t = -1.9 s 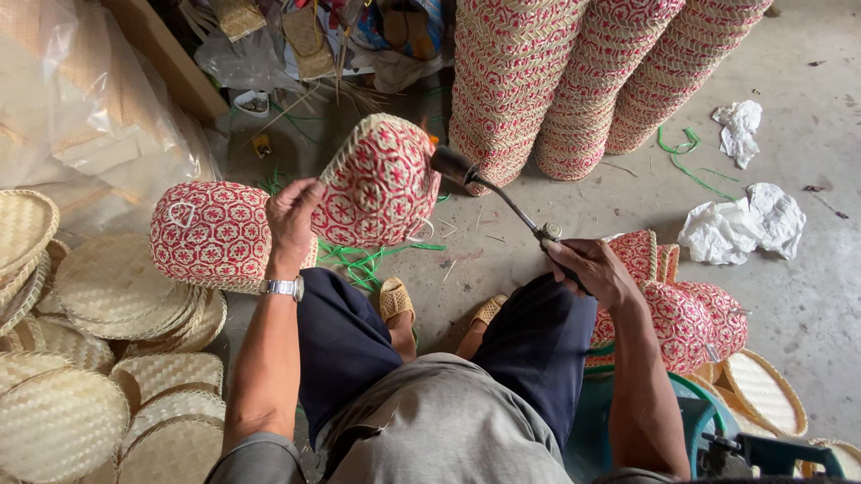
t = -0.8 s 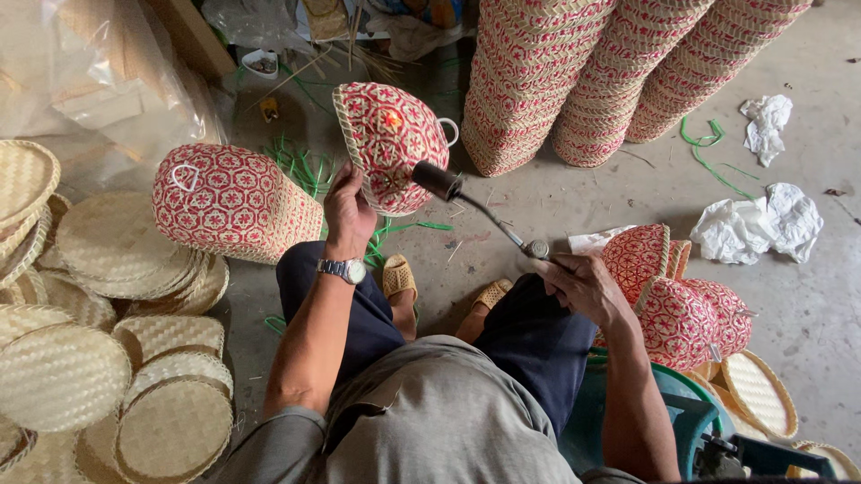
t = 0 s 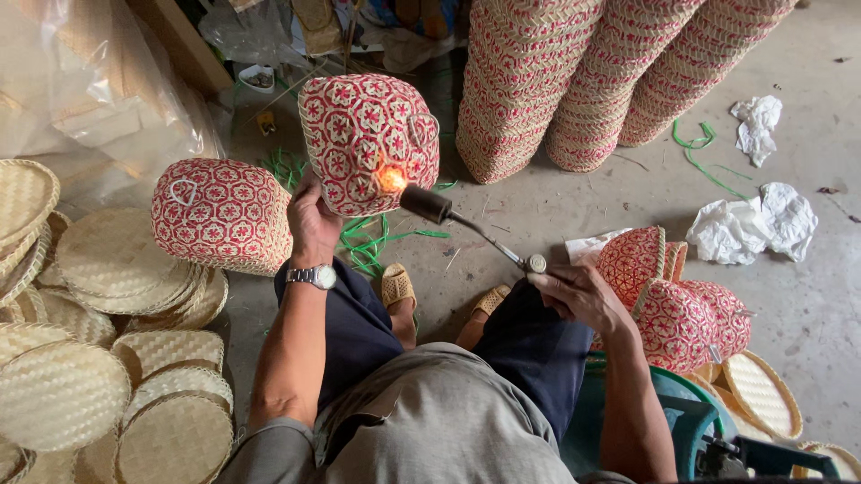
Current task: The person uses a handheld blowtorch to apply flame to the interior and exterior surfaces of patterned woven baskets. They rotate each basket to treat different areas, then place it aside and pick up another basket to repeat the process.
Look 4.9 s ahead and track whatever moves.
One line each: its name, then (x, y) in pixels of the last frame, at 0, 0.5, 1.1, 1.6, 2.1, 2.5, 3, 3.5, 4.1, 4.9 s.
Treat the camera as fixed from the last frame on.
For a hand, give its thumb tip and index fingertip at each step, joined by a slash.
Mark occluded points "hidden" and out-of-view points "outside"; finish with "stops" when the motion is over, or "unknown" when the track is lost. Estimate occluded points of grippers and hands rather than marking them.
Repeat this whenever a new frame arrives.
handheld gas blowtorch: (492, 242) (523, 212) (534, 212) (487, 237) (532, 216) (547, 201) (545, 202) (545, 209) (540, 214) (566, 217)
red patterned woven basket: (369, 142) (367, 147) (370, 158) (381, 152) (291, 131) (168, 190) (204, 196) stops
left hand: (314, 178)/(316, 161) (293, 168)/(298, 152) (286, 183)/(296, 164) (325, 172)/(330, 161) (243, 189)/(224, 175) (158, 247)/(149, 232) (193, 252)/(192, 254) (214, 178)/(140, 172) (186, 166)/(146, 159) (239, 194)/(173, 167)
right hand: (536, 272)/(548, 298) (565, 255)/(570, 283) (567, 251)/(561, 270) (534, 264)/(543, 282) (564, 263)/(572, 292) (576, 252)/(580, 277) (575, 256)/(580, 279) (574, 265)/(574, 275) (571, 271)/(570, 276) (575, 269)/(578, 287)

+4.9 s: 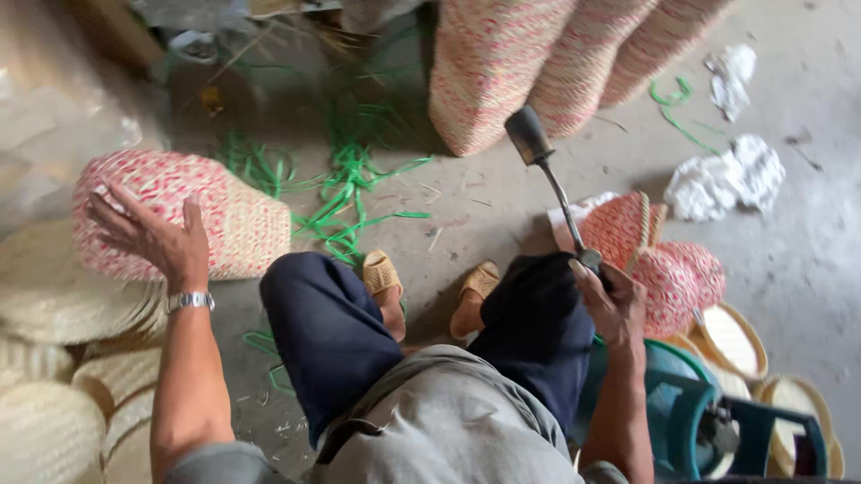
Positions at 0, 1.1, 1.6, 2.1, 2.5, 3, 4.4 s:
handheld gas blowtorch: (566, 212) (671, 196) (660, 185) (635, 196) (559, 213) (545, 221) (542, 227)
red patterned woven basket: (148, 215) hidden hidden (169, 210) stops
red patterned woven basket: (662, 292) (660, 242) (646, 205) (513, 100) (459, 148) (385, 178) (340, 178)
left hand: (194, 207)/(106, 186) (636, 217)/(615, 229) (596, 165)/(599, 177) (445, 93)/(449, 96) (383, 120)/(382, 134) (278, 125)/(277, 158) (200, 127)/(237, 115)
right hand: (579, 268)/(582, 286) (648, 231)/(658, 235) (639, 223)/(651, 227) (617, 255)/(616, 257) (576, 275)/(582, 274) (580, 276)/(576, 273) (592, 280)/(599, 298)

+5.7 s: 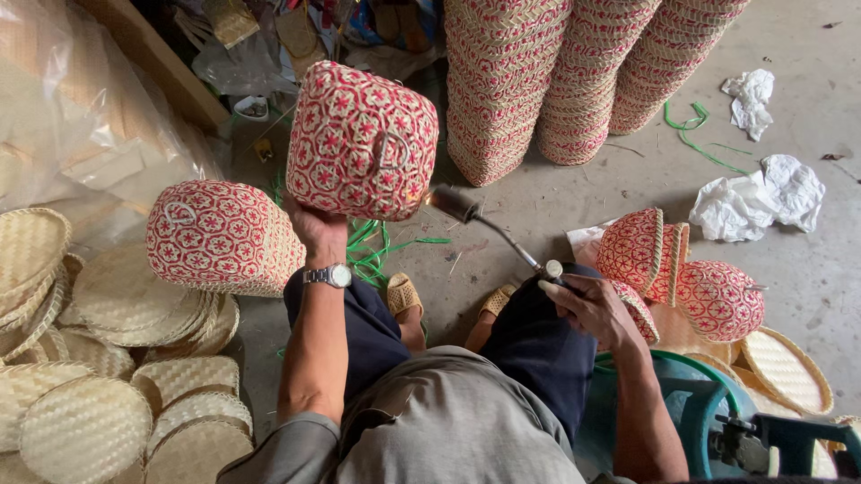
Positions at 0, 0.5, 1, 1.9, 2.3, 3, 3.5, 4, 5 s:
handheld gas blowtorch: (511, 242) (533, 226) (528, 211) (511, 235) (508, 216) (519, 234) (510, 230) (508, 223) (478, 168)
red patterned woven basket: (362, 141) (371, 180) (391, 196) (385, 178) (389, 182) (380, 179) (369, 155) (368, 164) (418, 184)
left hand: (280, 190)/(301, 164) (279, 167)/(294, 167) (333, 175)/(336, 203) (333, 182)/(342, 183) (345, 188)/(352, 180) (315, 192)/(324, 179) (324, 182)/(328, 179) (383, 212)/(371, 212) (425, 266)/(426, 265)
right hand: (549, 286)/(558, 307) (573, 273)/(581, 296) (564, 257)/(567, 272) (546, 269)/(554, 282) (542, 258)/(542, 265) (548, 273)/(555, 289) (547, 267)/(551, 282) (550, 258)/(554, 274) (508, 215)/(526, 229)

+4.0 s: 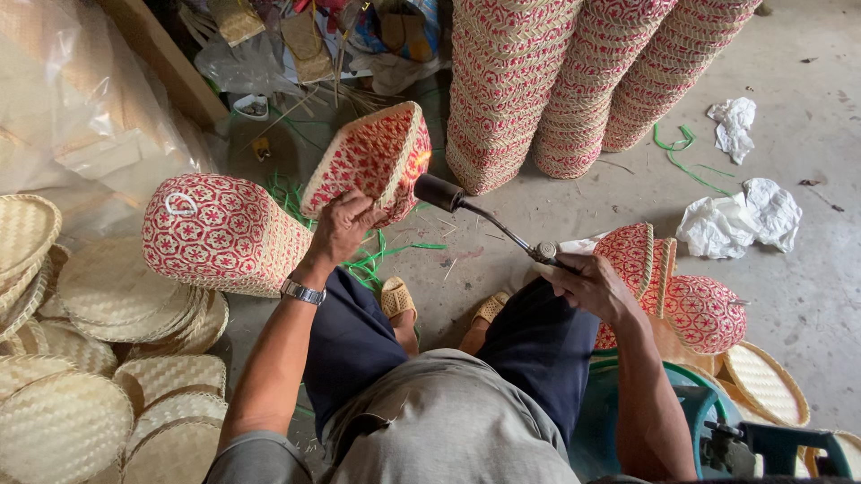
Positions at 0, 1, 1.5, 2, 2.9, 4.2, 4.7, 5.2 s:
handheld gas blowtorch: (506, 229) (478, 174) (521, 161) (509, 195) (457, 235) (504, 216) (496, 249) (474, 262)
red patterned woven basket: (370, 167) (417, 189) (451, 209) (479, 258) (434, 206) (403, 190) (392, 171) (418, 174)
left hand: (383, 214)/(371, 214) (422, 269)/(423, 268) (500, 293)/(503, 275) (446, 224)/(432, 184) (402, 249)/(396, 242) (381, 247)/(373, 228) (381, 235)/(367, 220) (402, 242)/(386, 222)
right hand: (546, 264)/(550, 280) (507, 220)/(524, 235) (513, 226)/(535, 231) (533, 245)/(549, 237) (492, 273)/(505, 273) (529, 260)/(543, 282) (523, 289)/(539, 311) (500, 292)/(517, 306)

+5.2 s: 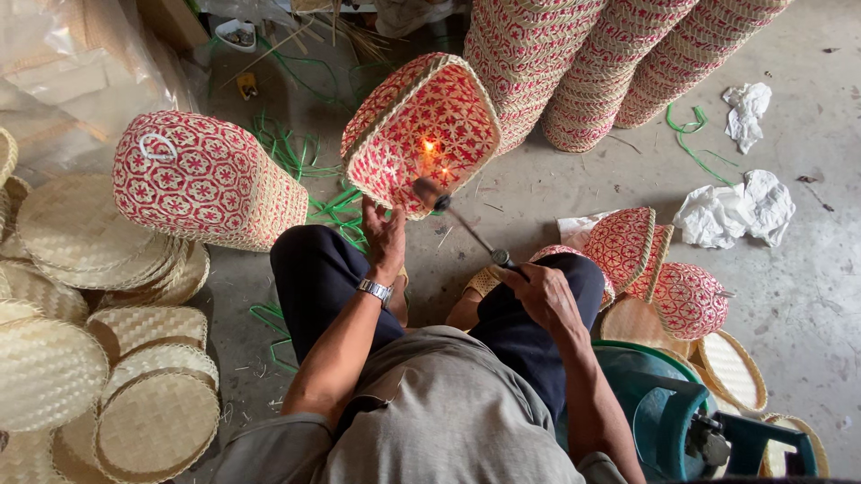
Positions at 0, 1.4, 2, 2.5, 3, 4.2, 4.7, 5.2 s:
handheld gas blowtorch: (475, 235) (504, 200) (488, 236) (507, 231) (540, 233) (564, 181) (596, 172) (597, 185)
red patterned woven basket: (421, 134) (438, 171) (396, 129) (380, 109) (392, 134) (434, 164) (404, 191) (127, 123)
left hand: (398, 207)/(382, 184) (417, 229)/(400, 211) (381, 199)/(360, 181) (363, 179)/(359, 171) (321, 149)/(319, 152) (387, 207)/(394, 194) (437, 216)/(421, 194) (93, 195)/(109, 175)
right hand: (500, 269)/(514, 283) (518, 251)/(530, 258) (519, 277)/(530, 295) (537, 276)/(544, 304) (576, 280)/(568, 298) (553, 246)/(561, 263) (576, 240)/(584, 269) (583, 252)/(593, 278)

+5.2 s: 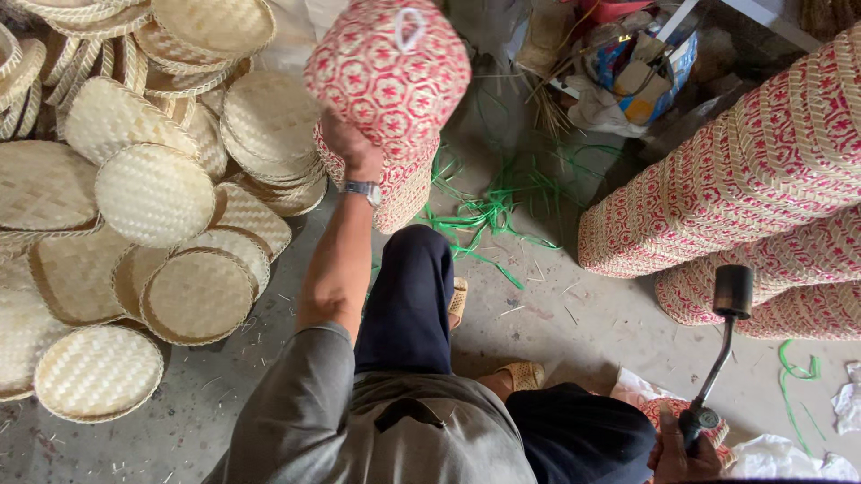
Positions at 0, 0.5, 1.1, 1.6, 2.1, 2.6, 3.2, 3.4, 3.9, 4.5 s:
handheld gas blowtorch: (718, 363) (704, 363) (703, 369) (808, 470) (763, 479) (751, 467) (736, 467) (748, 458) (725, 426) (650, 368)
red patterned woven basket: (387, 74) (372, 104) (384, 110) (409, 119) stops
red patterned woven basket: (675, 421) (675, 421) (675, 421) (675, 421) (675, 421) (696, 385) (663, 346) (602, 295) (540, 284) (595, 224)
left hand: (326, 105)/(344, 98) (311, 119)/(325, 114) (410, 150)/(369, 70) (440, 163)/(431, 107) (607, 350)/(624, 341) (684, 422)/(712, 438) (640, 371)/(642, 354) (610, 316)/(619, 307) (547, 281)/(539, 269) (584, 182)/(560, 196)
right hand: (665, 411)/(658, 440) (654, 418)/(652, 440) (653, 426)/(649, 448) (714, 466)/(705, 476) (703, 456)/(696, 461) (708, 440)/(703, 445) (693, 445)/(689, 450) (708, 443)/(703, 447) (680, 430)/(678, 437) (640, 438)/(641, 436)

